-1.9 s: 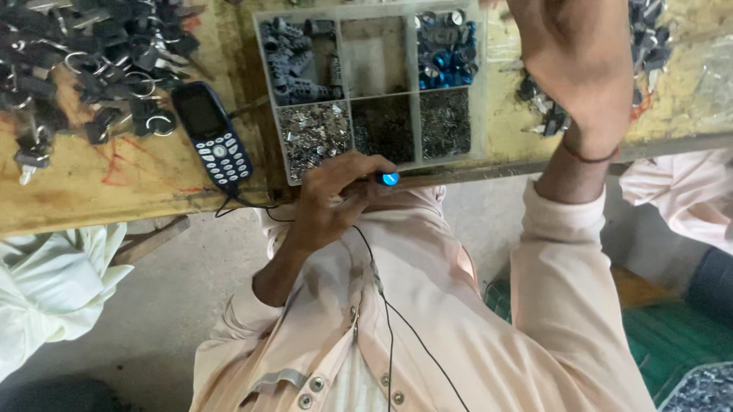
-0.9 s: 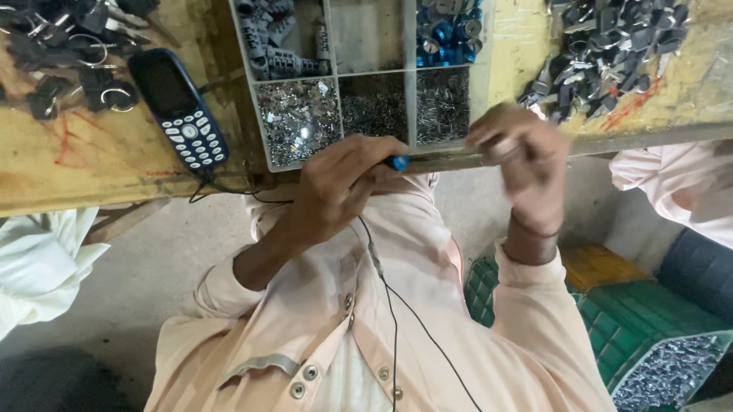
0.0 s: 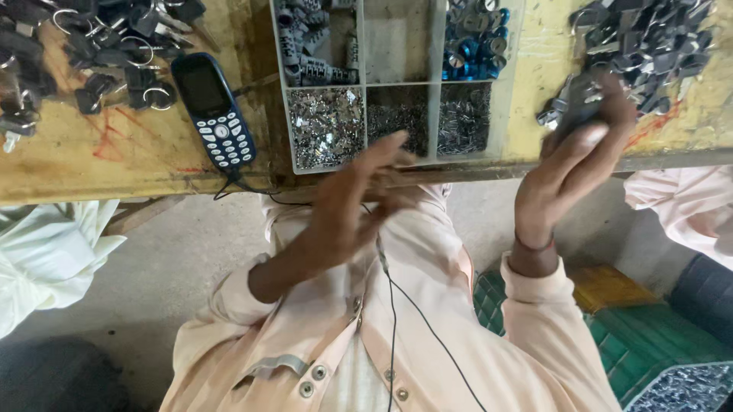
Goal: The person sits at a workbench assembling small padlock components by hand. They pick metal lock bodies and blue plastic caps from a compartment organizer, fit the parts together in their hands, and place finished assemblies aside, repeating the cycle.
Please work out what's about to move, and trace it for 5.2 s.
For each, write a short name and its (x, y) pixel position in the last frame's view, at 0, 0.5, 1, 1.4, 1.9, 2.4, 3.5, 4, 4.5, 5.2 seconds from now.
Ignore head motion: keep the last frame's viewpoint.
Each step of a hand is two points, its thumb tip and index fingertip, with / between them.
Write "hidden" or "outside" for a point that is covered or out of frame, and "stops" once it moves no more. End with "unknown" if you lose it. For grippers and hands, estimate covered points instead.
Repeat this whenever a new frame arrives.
lock cylinder with blue cap: (486, 102) (537, 53) stops
black-headed keys on a ring: (582, 105) (521, 89) stops
tiny metal lock plate: hidden (337, 154) (330, 146) (398, 158) (405, 158) (395, 162) (408, 163) (410, 180) (407, 179) (392, 189)
left hand: (401, 193)/(396, 153) (340, 153)/(332, 152) (323, 154)/(328, 140) (387, 163)/(392, 150) (395, 165)/(401, 150) (388, 166)/(390, 156) (403, 167)/(403, 157) (395, 183)/(405, 172) (392, 180)/(398, 172) (385, 195)/(390, 188)
right hand: (549, 133)/(545, 89) (401, 144)/(413, 131) (401, 138)/(410, 129) (418, 143)/(411, 149) (413, 157)/(405, 159) (407, 155)/(421, 135) (447, 143)/(454, 136) (418, 185)/(422, 179) (412, 182)/(420, 176) (397, 191)/(403, 173)

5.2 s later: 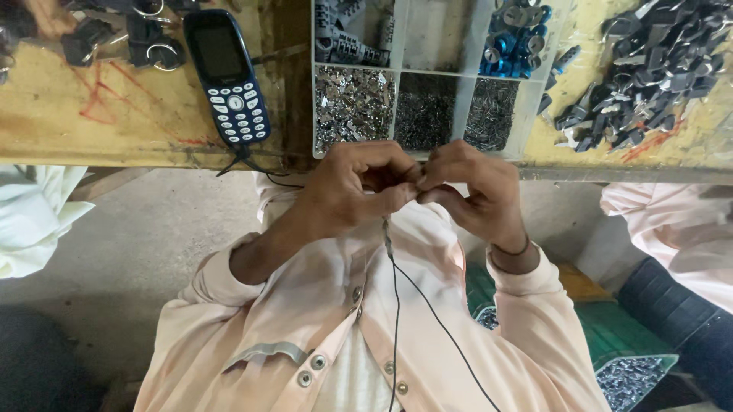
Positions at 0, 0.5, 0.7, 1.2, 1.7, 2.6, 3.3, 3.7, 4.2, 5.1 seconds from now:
lock cylinder with blue cap: (567, 57) (567, 57) (567, 57) (567, 57) (567, 57) (567, 57) (567, 57) (505, 89) (418, 133) hidden
black-headed keys on a ring: (546, 92) (546, 92) (546, 92) (546, 92) (546, 92) (546, 92) (546, 92) (582, 119) (436, 158) hidden
grey slotted lock cylinder: hidden outside (398, 81) (418, 166) (423, 157) (443, 168) (438, 195) (438, 176) (413, 170) hidden
blue lock cap: hidden hidden hidden hidden hidden (456, 165) (450, 200) (451, 177) hidden hidden
tiny metal lock plate: (417, 187) (407, 174) (391, 157) (411, 164) hidden hidden hidden hidden hidden hidden
left hand: (410, 193)/(413, 185) (399, 178)/(406, 171) (381, 159)/(387, 156) (409, 171)/(397, 171) (423, 166)/(412, 159) (416, 184)/(438, 171) (440, 206)/(454, 182) (433, 181)/(452, 163) (421, 176)/(427, 154) (367, 143)/(354, 141)
right hand: (421, 189)/(433, 172) outside (386, 106)/(404, 51) (438, 160)/(428, 148) (436, 164)/(436, 143) (467, 180)/(456, 154) (465, 183)/(465, 150) (560, 122)/(583, 114) (433, 192)/(470, 169) (420, 135)/(436, 125)

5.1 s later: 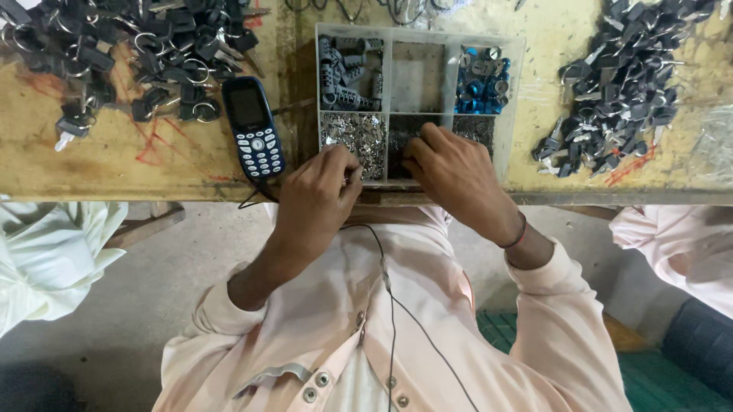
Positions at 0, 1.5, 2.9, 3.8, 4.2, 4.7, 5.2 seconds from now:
tiny metal lock plate: (357, 169) (414, 165) (423, 173) (421, 192) (414, 180) (421, 182) (437, 188)
left hand: (359, 172)/(347, 171) (409, 171)/(408, 159) (408, 176)/(419, 162) (407, 192)/(411, 176) (410, 183)/(411, 176) (416, 185)/(416, 177) (428, 186)/(434, 181)
right hand: (406, 166)/(419, 156) (436, 158)/(433, 157) (428, 178)/(430, 165) (424, 193)/(439, 176) (469, 162)/(476, 155) (475, 158)/(484, 153) (441, 197)/(446, 192)

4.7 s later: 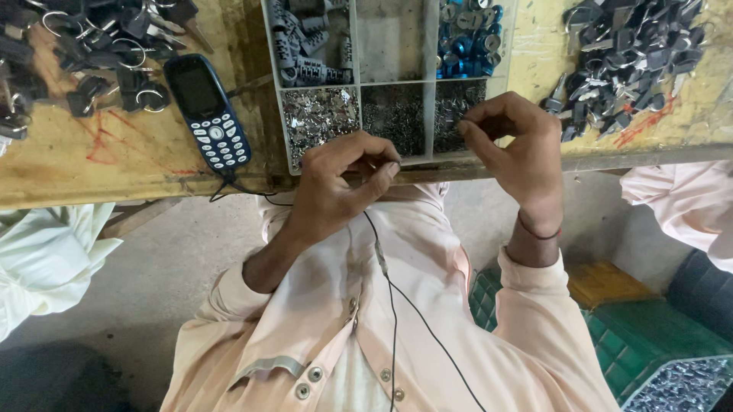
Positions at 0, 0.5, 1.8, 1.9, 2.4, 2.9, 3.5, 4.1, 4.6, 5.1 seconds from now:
grey slotted lock cylinder: hidden hidden hidden hidden (392, 110) (407, 155) (396, 173) (399, 169) (402, 167) (392, 183)
blue lock cap: hidden hidden hidden hidden hidden hidden hidden hidden (440, 145) (400, 182)
tiny metal lock plate: (399, 164) (417, 169) (382, 180) (381, 179) (368, 168) (390, 172) (388, 174) hidden hidden hidden
left hand: (393, 168)/(392, 158) (405, 169)/(413, 161) (374, 185)/(380, 179) (374, 186)/(379, 181) (357, 173)/(366, 165) (381, 175)/(385, 171) (385, 181)/(380, 178) (391, 181)/(390, 162) (390, 188)/(402, 172) (392, 200)/(384, 189)
right hand: (462, 130)/(470, 123) (423, 178)/(428, 172) (323, 19)/(314, 14) (328, 29)/(317, 20) (387, 115)/(377, 96) (408, 161)/(405, 142) (408, 168)/(398, 160) (427, 140)/(422, 126) (450, 139)/(438, 133) (416, 180)/(427, 159)

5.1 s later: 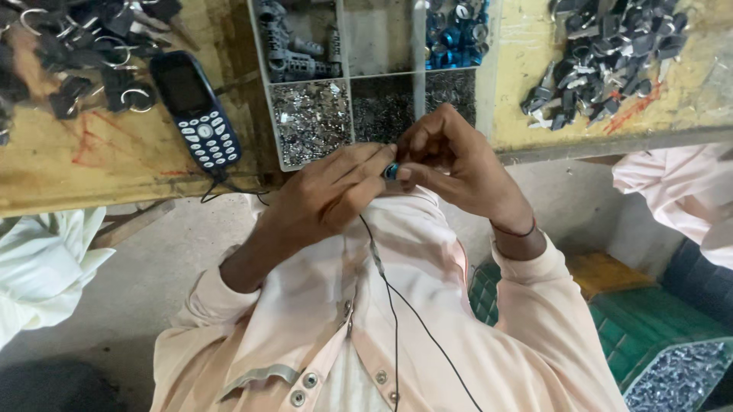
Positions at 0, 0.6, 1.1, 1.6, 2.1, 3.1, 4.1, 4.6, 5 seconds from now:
black-headed keys on a ring: hidden hidden (513, 72) (545, 91) (407, 165) (504, 74) stops
tiny metal lock plate: hidden hidden hidden hidden hidden (318, 135) (380, 131) (391, 139) (385, 142)
left hand: (385, 190)/(376, 179) (390, 174)/(394, 156) (385, 170)/(392, 150) (386, 166)/(393, 143) (380, 178)/(384, 158) (319, 138)/(306, 135) (369, 138)/(373, 121) (378, 145)/(387, 129) (372, 149)/(376, 135)
right hand: (408, 170)/(419, 148) (523, 40)/(540, 40) (511, 58)/(523, 41) (573, 75)/(557, 75) (413, 178)/(403, 133) (392, 128)/(398, 117) (400, 130)/(396, 134) (399, 138)/(392, 147) (395, 139)/(392, 129)

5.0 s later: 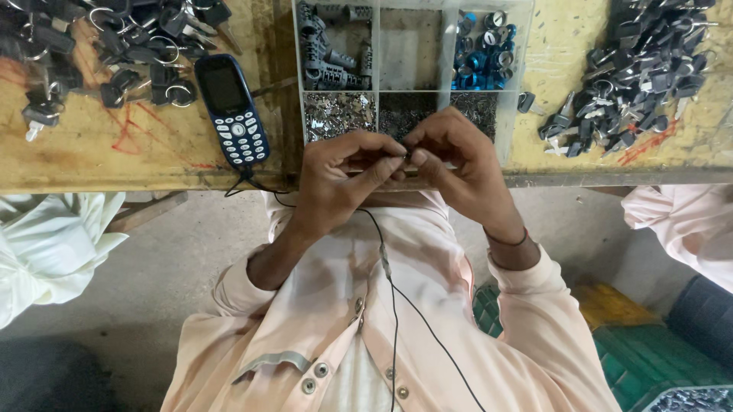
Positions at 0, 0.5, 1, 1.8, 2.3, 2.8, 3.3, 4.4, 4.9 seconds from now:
tiny metal lock plate: (407, 157) (400, 168) (399, 163) (401, 165) (414, 162) (412, 173) (389, 176) (405, 171) hidden
left hand: (394, 162)/(398, 149) (392, 175)/(395, 169) (393, 164)/(392, 157) (396, 166)/(395, 159) (403, 162)/(409, 155) (401, 178)/(403, 169) (381, 172)/(387, 169) (401, 176)/(393, 179) (409, 181)/(405, 160)
right hand: (416, 154)/(414, 145) (409, 166)/(411, 150) (461, 141)/(470, 133) (465, 133)/(473, 127) (421, 163)/(428, 161) (417, 169)/(427, 164) (354, 58)/(352, 47) (424, 168)/(415, 155) (406, 177)/(409, 150)

